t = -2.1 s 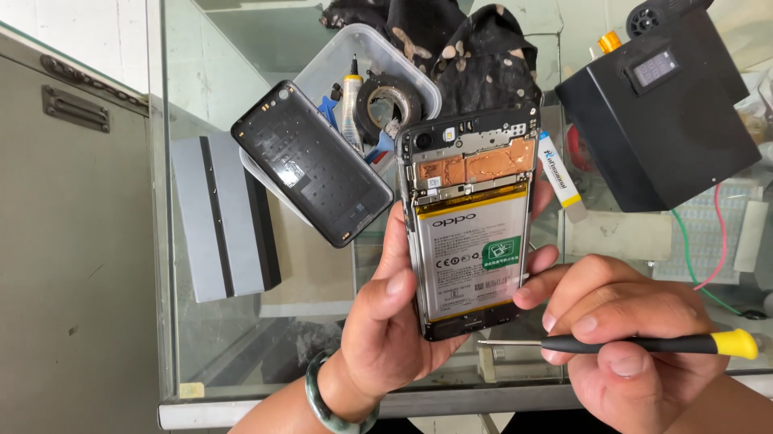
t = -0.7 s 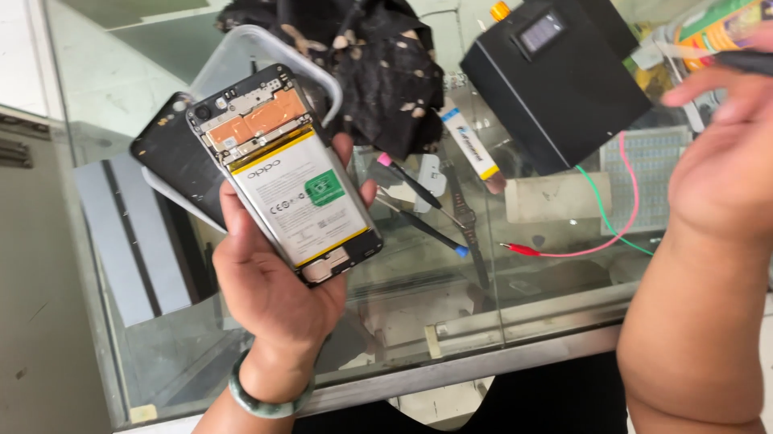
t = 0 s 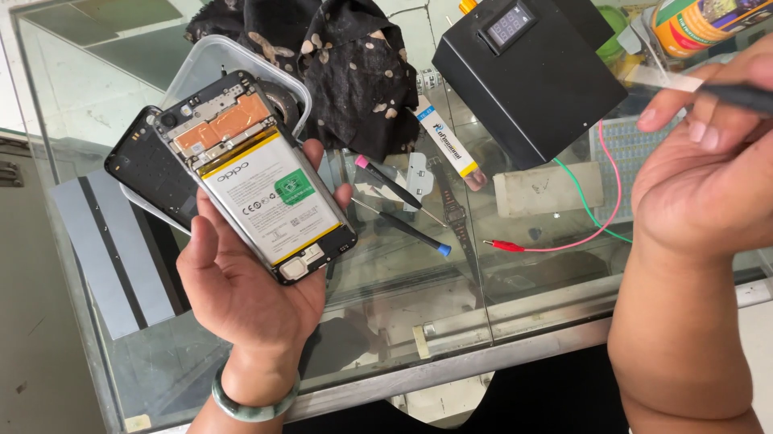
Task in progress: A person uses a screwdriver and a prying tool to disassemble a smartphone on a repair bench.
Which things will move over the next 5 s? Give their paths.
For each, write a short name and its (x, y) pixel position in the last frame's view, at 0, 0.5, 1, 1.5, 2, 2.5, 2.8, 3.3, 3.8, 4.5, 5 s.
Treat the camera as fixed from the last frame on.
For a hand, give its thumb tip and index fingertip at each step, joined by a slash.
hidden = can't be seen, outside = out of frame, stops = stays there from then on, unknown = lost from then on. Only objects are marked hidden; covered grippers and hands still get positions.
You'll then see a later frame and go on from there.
opened OPPO smartphone with exposed battery: (256, 178) (288, 179) (244, 164) (201, 157) (175, 170) (171, 190) (192, 201) (227, 222) (242, 226) (246, 221) (238, 235)
black screwdriver with yellow cap: (743, 96) (684, 135) (623, 175) (559, 217) (452, 331) (365, 425) (397, 336) (419, 281) (409, 281) (440, 270) (436, 282)
left hand: (201, 223)/(227, 163) (256, 245)/(271, 167) (212, 244)/(227, 129) (152, 235)/(210, 131) (141, 236)/(206, 128) (160, 255)/(219, 152) (139, 256)/(241, 163) (168, 301)/(283, 184) (186, 312)/(309, 186) (340, 268)/(328, 200) (337, 276)/(329, 211)
right hand: outside/(706, 125) (711, 108)/(664, 74) outside/(748, 33) (572, 189)/(546, 182) (368, 428)/(362, 407) (360, 416)/(365, 401) (382, 352)/(378, 330) (416, 283)/(411, 277) (405, 282)/(404, 283) (444, 264)/(430, 266) (439, 277)/(423, 279)

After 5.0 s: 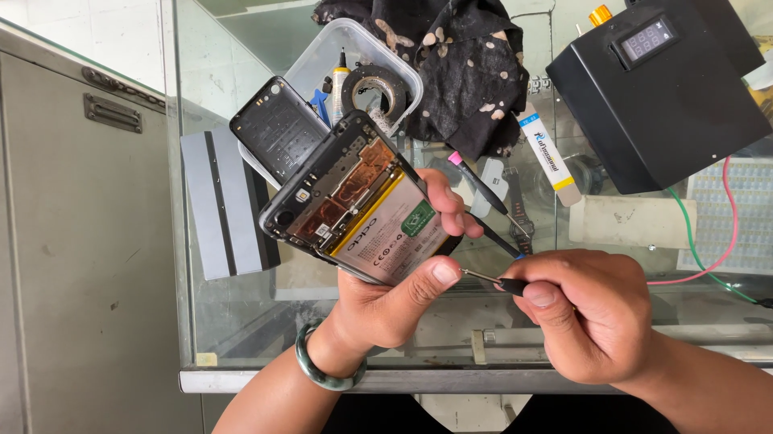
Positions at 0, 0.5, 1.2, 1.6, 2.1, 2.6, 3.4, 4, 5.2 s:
opened OPPO smartphone with exposed battery: (362, 206) (367, 208) (372, 204) (368, 200) (360, 205) (364, 208) (436, 266) (423, 230) (423, 195)
black screwdriver with yellow cap: (527, 289) (530, 303) (529, 303) (525, 289) (494, 289) (493, 289) (500, 293) (494, 288) (495, 273)
left hand: (450, 262)/(447, 200) (451, 278)/(448, 197) (450, 287)/(453, 198) (402, 272)/(445, 194) (290, 296)/(436, 186) (293, 302)/(442, 193) (356, 356)/(439, 200) (369, 309)/(438, 179) (377, 226)/(463, 184)
right hand: (536, 285)/(509, 284) (525, 306)/(513, 288) (500, 306)/(534, 292) (507, 291)/(528, 270) (488, 294)/(489, 282) (488, 294)/(488, 282) (489, 294)/(487, 286) (498, 289)/(518, 313) (488, 256)/(524, 297)

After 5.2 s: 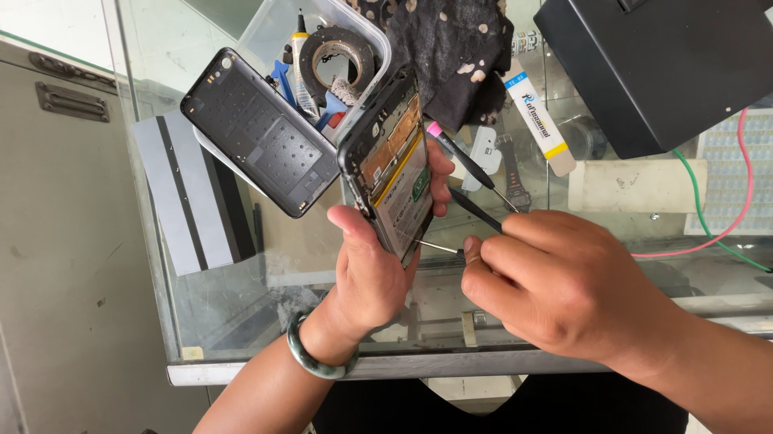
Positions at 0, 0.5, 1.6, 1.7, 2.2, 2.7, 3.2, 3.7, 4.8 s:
opened OPPO smartphone with exposed battery: (391, 175) (341, 152) (309, 159) (311, 160) (381, 192) (405, 177) (386, 164) stops
black screwdriver with yellow cap: (481, 257) (552, 206) (484, 260) (484, 262) (484, 258) (479, 258) (480, 259) (474, 256) (451, 270)
left hand: (334, 216)/(441, 158) (257, 173)/(384, 121) (235, 210)/(375, 135) (236, 213)/(380, 141) (318, 270)/(417, 150) (349, 224)/(444, 160) (320, 193)/(432, 150) (336, 192)/(436, 148) (324, 145)/(426, 144)
right hand: (472, 238)/(512, 282) (558, 212)/(575, 180) (496, 264)/(472, 244) (496, 266)/(474, 243) (491, 265)/(493, 265) (478, 263)/(517, 287) (459, 267)/(497, 270) (462, 260)/(510, 285) (451, 290)/(492, 300)

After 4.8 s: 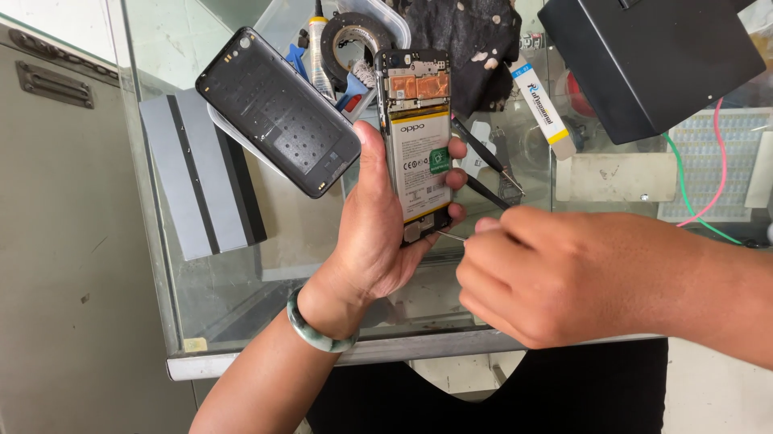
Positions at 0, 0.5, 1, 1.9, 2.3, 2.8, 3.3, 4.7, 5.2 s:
opened OPPO smartphone with exposed battery: (415, 147) (412, 145) (412, 145) (413, 150) (410, 149) (403, 151) (400, 150) (383, 150) (391, 149)
left hand: (355, 124)/(447, 127) (347, 125)/(449, 121) (342, 122)/(458, 139) (346, 127)/(454, 130) (336, 126)/(453, 135) (424, 232)/(457, 148) (434, 249)/(452, 143) (424, 254)/(436, 139) (427, 256)/(441, 141)
right hand: (479, 261)/(516, 271) (527, 241)/(526, 266) (517, 233)/(512, 276) (547, 233)/(507, 258) (531, 238)/(530, 263) (481, 248)/(503, 208) (547, 234)/(504, 247) (493, 252)/(546, 294) (487, 275)/(552, 291)

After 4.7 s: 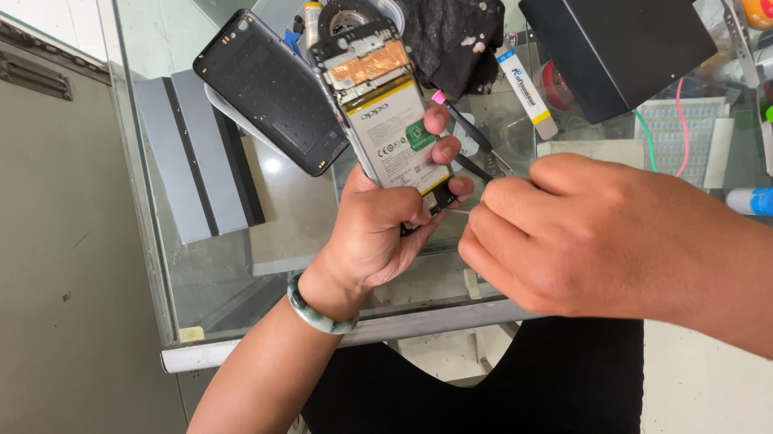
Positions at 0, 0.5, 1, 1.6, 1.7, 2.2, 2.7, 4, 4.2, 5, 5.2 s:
opened OPPO smartphone with exposed battery: (384, 122) (393, 120) (370, 115) (357, 106) (360, 107) (386, 124) (386, 121) (371, 116) (375, 115) (430, 100) (401, 83)
black screwdriver with yellow cap: (477, 216) (487, 215) (695, 51) (645, 172) (635, 195) (602, 170) (593, 169) (543, 156) (544, 158) (573, 33) (597, 7)
left hand: (425, 223)/(434, 110) (428, 223)/(440, 111) (423, 225)/(418, 86) (428, 201)/(417, 91) (430, 200)/(423, 93) (453, 212)/(445, 104) (453, 215)/(441, 102) (432, 198)/(421, 108) (436, 197)/(428, 105) (405, 92)/(448, 69) (390, 91)/(412, 56)
right hand: (493, 213)/(542, 251) (490, 231)/(548, 245) (663, 93)/(644, 79) (613, 180)/(600, 154) (589, 199)/(579, 173) (565, 180)/(572, 162) (561, 176)/(566, 162) (504, 169)/(491, 167) (506, 169)/(482, 172) (566, 56)/outside (584, 26)/(561, 52)

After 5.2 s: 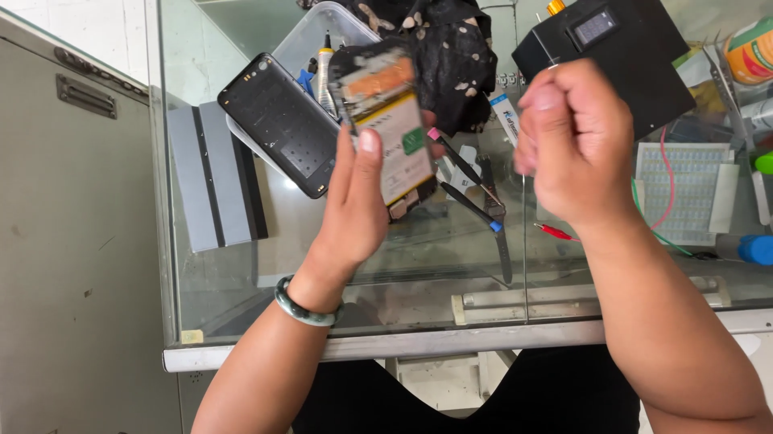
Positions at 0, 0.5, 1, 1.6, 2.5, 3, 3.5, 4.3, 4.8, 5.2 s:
opened OPPO smartphone with exposed battery: (384, 130) (349, 123) (321, 36) (297, 104) (296, 121) (300, 129) (346, 187) (407, 133) (379, 120) (370, 114)
black screwdriver with yellow cap: (556, 75) (506, 116) (475, 157) (443, 199) (436, 213) (435, 214) (444, 221) (448, 202) (440, 209) (438, 200)
left hand: (370, 138)/(398, 107) (332, 143)/(372, 98) (261, 56)/outside (249, 169)/(374, 95) (250, 200)/(389, 126) (260, 209)/(392, 131) (302, 250)/(406, 143) (384, 189)/(437, 128) (341, 149)/(420, 126) (327, 139)/(417, 123)
right hand: (543, 90)/(529, 108) (507, 124)/(482, 139) (497, 118)/(484, 64) (442, 200)/(450, 224) (439, 210)/(437, 235) (436, 212)/(436, 238) (447, 206)/(439, 247) (447, 206)/(467, 227) (444, 210)/(461, 224) (436, 209)/(480, 222)

